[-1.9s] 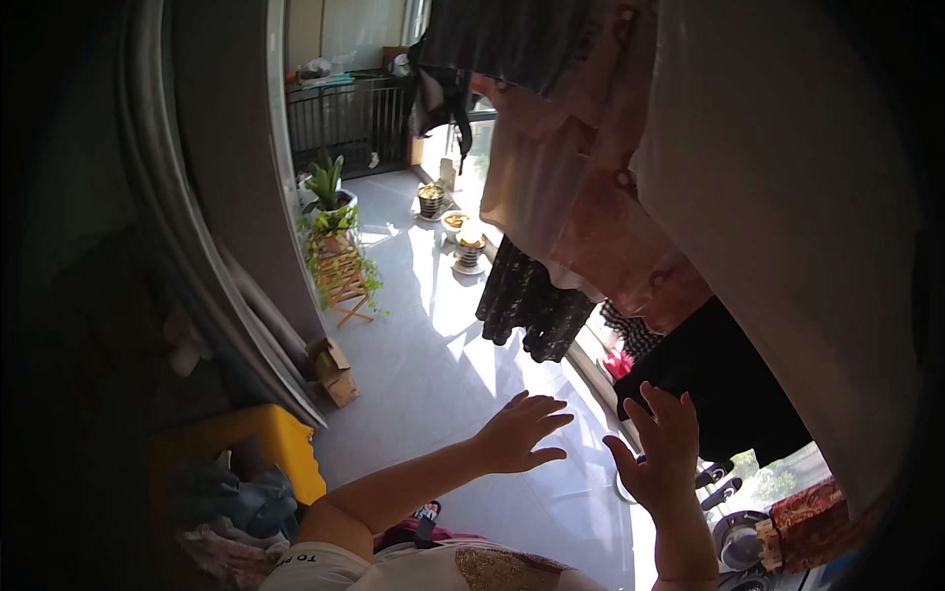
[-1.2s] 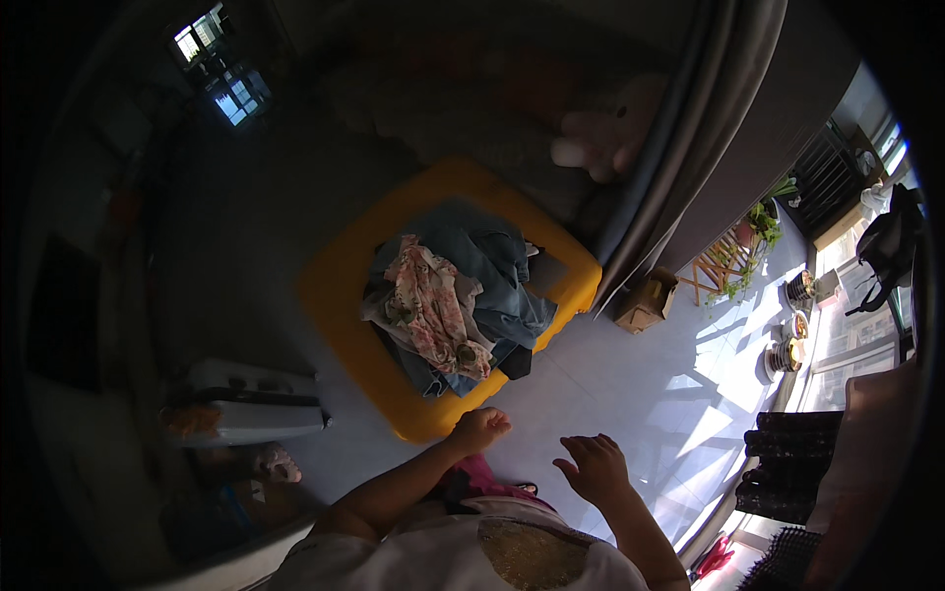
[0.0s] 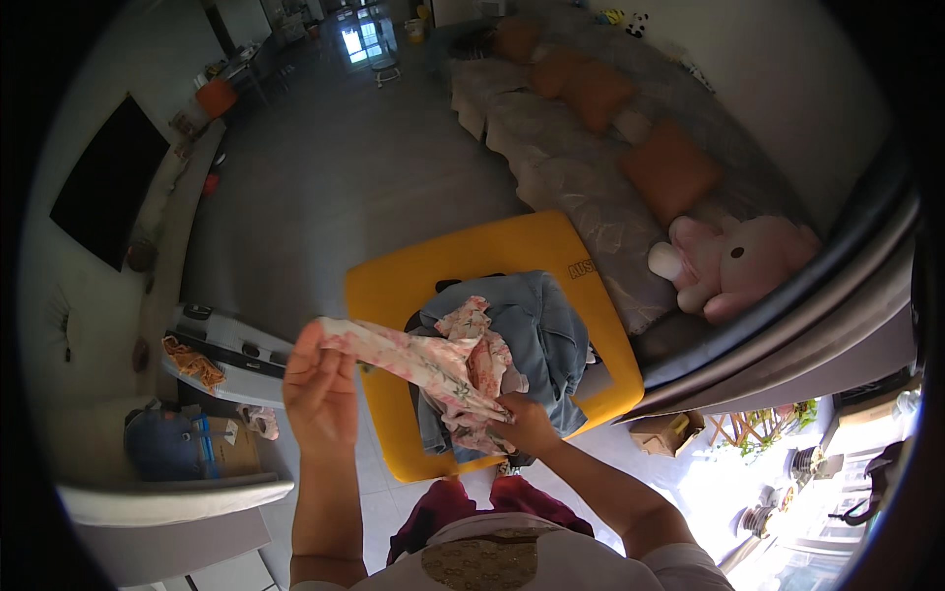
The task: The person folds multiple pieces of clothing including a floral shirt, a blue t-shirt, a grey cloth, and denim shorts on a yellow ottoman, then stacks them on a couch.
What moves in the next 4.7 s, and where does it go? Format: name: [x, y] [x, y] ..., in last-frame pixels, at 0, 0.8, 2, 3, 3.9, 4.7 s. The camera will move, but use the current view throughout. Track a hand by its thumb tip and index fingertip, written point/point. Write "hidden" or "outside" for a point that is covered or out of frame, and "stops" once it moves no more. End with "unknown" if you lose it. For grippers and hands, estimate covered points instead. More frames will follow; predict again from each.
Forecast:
pink floral shirt with green trim: [450, 369] [187, 347] [270, 140] [399, 50] [489, 12] [671, 142]
left hand: [327, 362]/[315, 324] [202, 307]/[196, 301] [281, 146]/[283, 151] [420, 93]/[421, 97] [543, 119]/[551, 119] [697, 2]/outside
right hand: [496, 421]/[496, 403] [399, 311]/[400, 305] [418, 241]/[419, 232] [421, 153]/[431, 149] [460, 122]/[473, 121] unknown

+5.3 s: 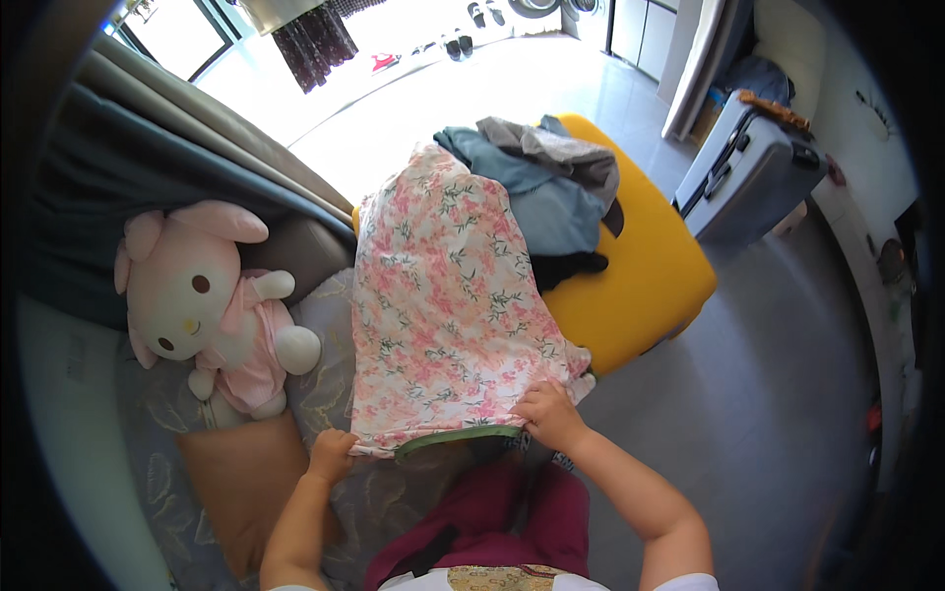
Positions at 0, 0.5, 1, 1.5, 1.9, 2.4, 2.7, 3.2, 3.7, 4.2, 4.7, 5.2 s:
pink floral shirt with green trim: [443, 310] [419, 381] [429, 367] [435, 362] [422, 385] [411, 390] [403, 384] [400, 375] [408, 365] [378, 448] [386, 401] [394, 382]
left hand: [355, 448]/[356, 443] [325, 460]/[327, 461] [352, 476]/[353, 472] [338, 442]/[347, 432] [289, 458]/[300, 442] [286, 459]/[298, 441] [290, 461]/[302, 442] [437, 467]/[433, 440] [403, 455]/[400, 447] [350, 520]/[364, 508] [326, 421]/[340, 423] [370, 435]/[377, 430]
right hand: [525, 418]/[517, 413] [541, 447]/[540, 446] [566, 436]/[566, 428] [572, 401]/[552, 391] [627, 426]/[613, 406] [587, 423]/[581, 407] [406, 467]/[391, 446] [412, 505]/[402, 476] [466, 440]/[483, 427] [416, 531]/[418, 515] [439, 423]/[436, 427] [435, 430]/[436, 428]

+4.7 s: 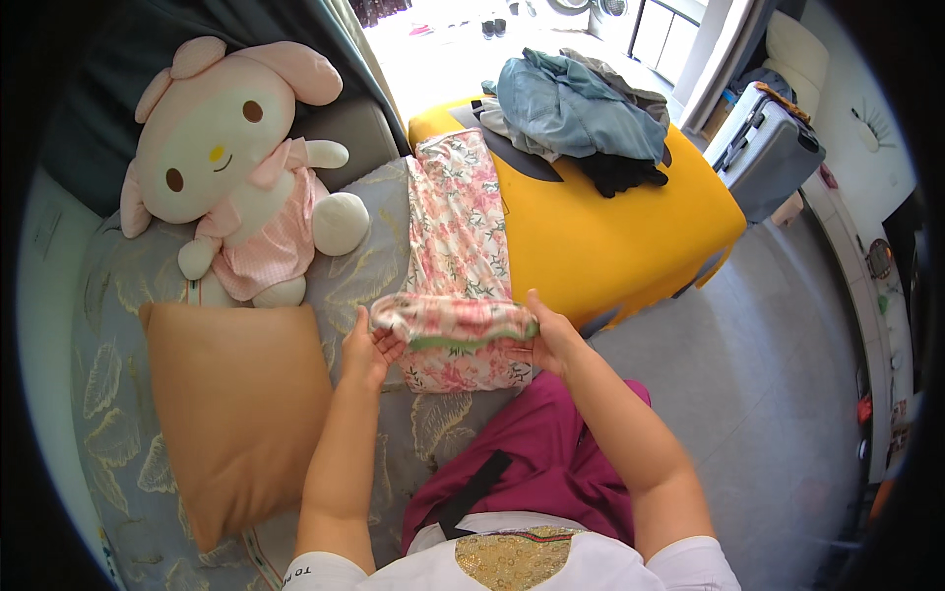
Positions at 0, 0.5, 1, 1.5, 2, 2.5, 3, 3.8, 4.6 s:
pink floral shirt with green trim: [458, 281] [460, 269] [487, 369] [478, 260] [637, 315] [653, 457] [580, 458] [562, 436] [588, 391]
left hand: [365, 312]/[380, 320] [423, 334]/[427, 333] [370, 391]/[445, 375] [381, 297]/[375, 264] [501, 198]/[494, 162] [527, 509]/[549, 466] [536, 433]/[538, 409] [548, 321]/[533, 311] [566, 322]/[546, 323]
right hand: [527, 305]/[516, 317] [504, 332]/[502, 334] [572, 360]/[527, 368] [554, 275]/[549, 249] [761, 236]/[761, 212] [741, 537]/[726, 508] [639, 434]/[636, 424] [602, 460]/[617, 436] [630, 289]/[633, 291]

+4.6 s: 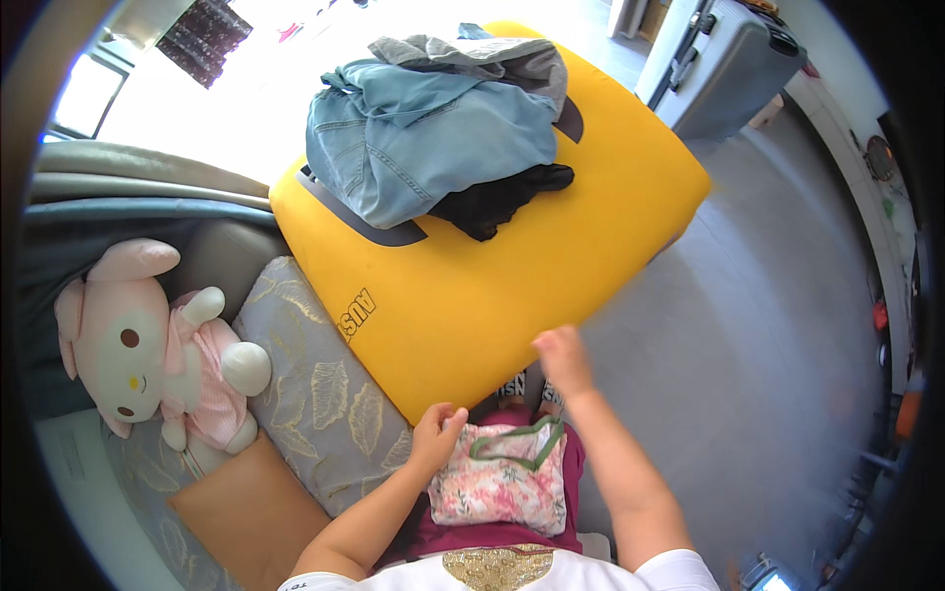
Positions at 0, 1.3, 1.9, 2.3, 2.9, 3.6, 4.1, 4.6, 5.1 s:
pink floral shirt with green trim: [499, 476] [506, 384] [368, 413] [400, 418] [315, 386] stops
blue cloth with crown logo: [421, 92] [421, 92] [421, 92] [421, 92] [421, 92] [421, 92] [421, 92] [390, 128] [430, 242]
denim shorts: [421, 155] [421, 155] [421, 155] [421, 155] [421, 155] [393, 156] [393, 209] [512, 248] [512, 248]
left hand: [463, 414]/[450, 406] [462, 381]/[475, 354] [357, 419]/[366, 374] [402, 419]/[420, 377] [302, 399]/[281, 397] [371, 201]/[370, 205] [386, 313]/[389, 309] [419, 200]/[419, 196] [446, 427]/[453, 426]
right hand: [539, 345]/[546, 342] [552, 389]/[554, 360] [525, 265]/[529, 263] [573, 338]/[576, 326] [367, 382]/[368, 339] [415, 372]/[413, 327] [429, 356]/[425, 327] [467, 328]/[470, 305] [487, 292]/[479, 277]

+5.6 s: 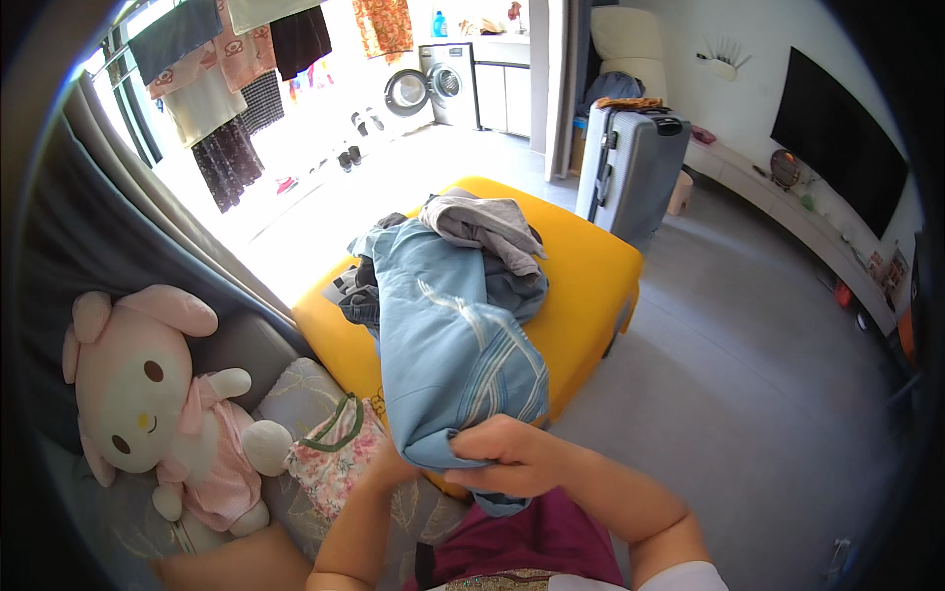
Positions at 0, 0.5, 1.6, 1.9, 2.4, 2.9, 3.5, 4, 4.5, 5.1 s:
blue cloth with crown logo: [458, 369] [438, 524] [526, 426] [566, 408] [593, 363] [596, 399] [568, 365] [555, 542] [554, 530] [567, 376]
left hand: [441, 450]/[440, 426] [390, 414]/[388, 412] [503, 374]/[537, 336] [342, 275]/[385, 279] [350, 270]/[377, 264] [358, 306]/[371, 301] [329, 285]/[330, 261] [336, 569]/[334, 548] [327, 502]/[307, 454] [349, 300]/[350, 264]
right hand: [450, 476]/[456, 471] outside [579, 473]/[538, 487] [741, 358]/[713, 360] [825, 301]/[809, 288] [808, 293]/[799, 272] [785, 305]/[778, 287] [738, 565]/[743, 537] [766, 495]/[781, 462] [779, 321]/[770, 303]

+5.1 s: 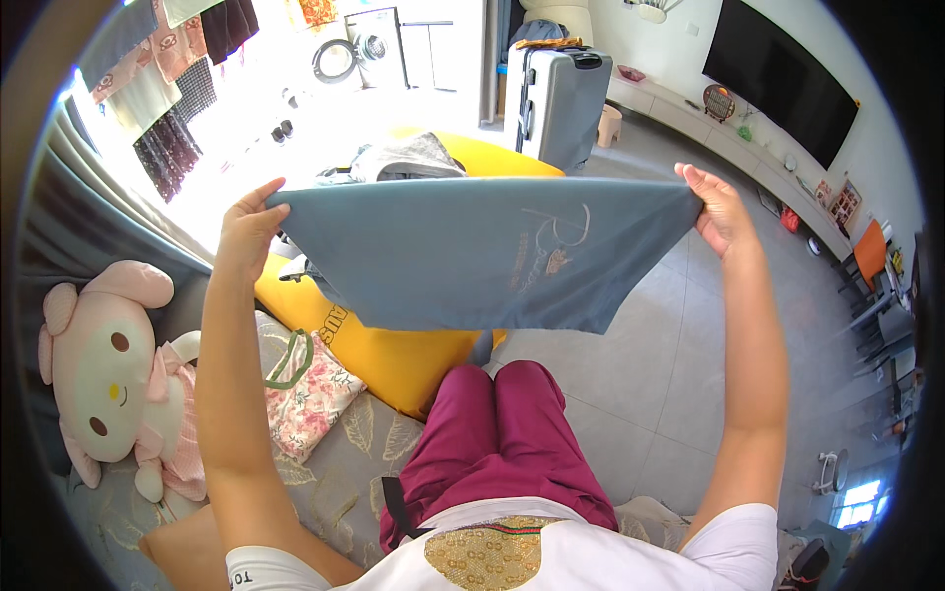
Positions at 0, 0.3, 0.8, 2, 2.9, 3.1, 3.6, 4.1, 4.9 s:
blue cloth with crown logo: [480, 251] [462, 252] [469, 383] [497, 334] [484, 304] [482, 274] [500, 436] [504, 370] [491, 404]
left hand: [282, 208]/[282, 181] [259, 215]/[255, 212] [212, 284]/[220, 263] [454, 328]/[439, 295] [394, 227]/[375, 200] [385, 203]/[370, 175] [419, 517]/[429, 497] [427, 369]/[454, 376] [492, 419]/[487, 380]
right hand: [681, 180]/[672, 171] [671, 212]/[670, 198] [779, 339]/[781, 293] [565, 195]/[557, 197] [591, 185]/[592, 187] [609, 170]/[610, 171] [605, 482]/[611, 472] [578, 342]/[550, 352] [499, 414]/[501, 373]

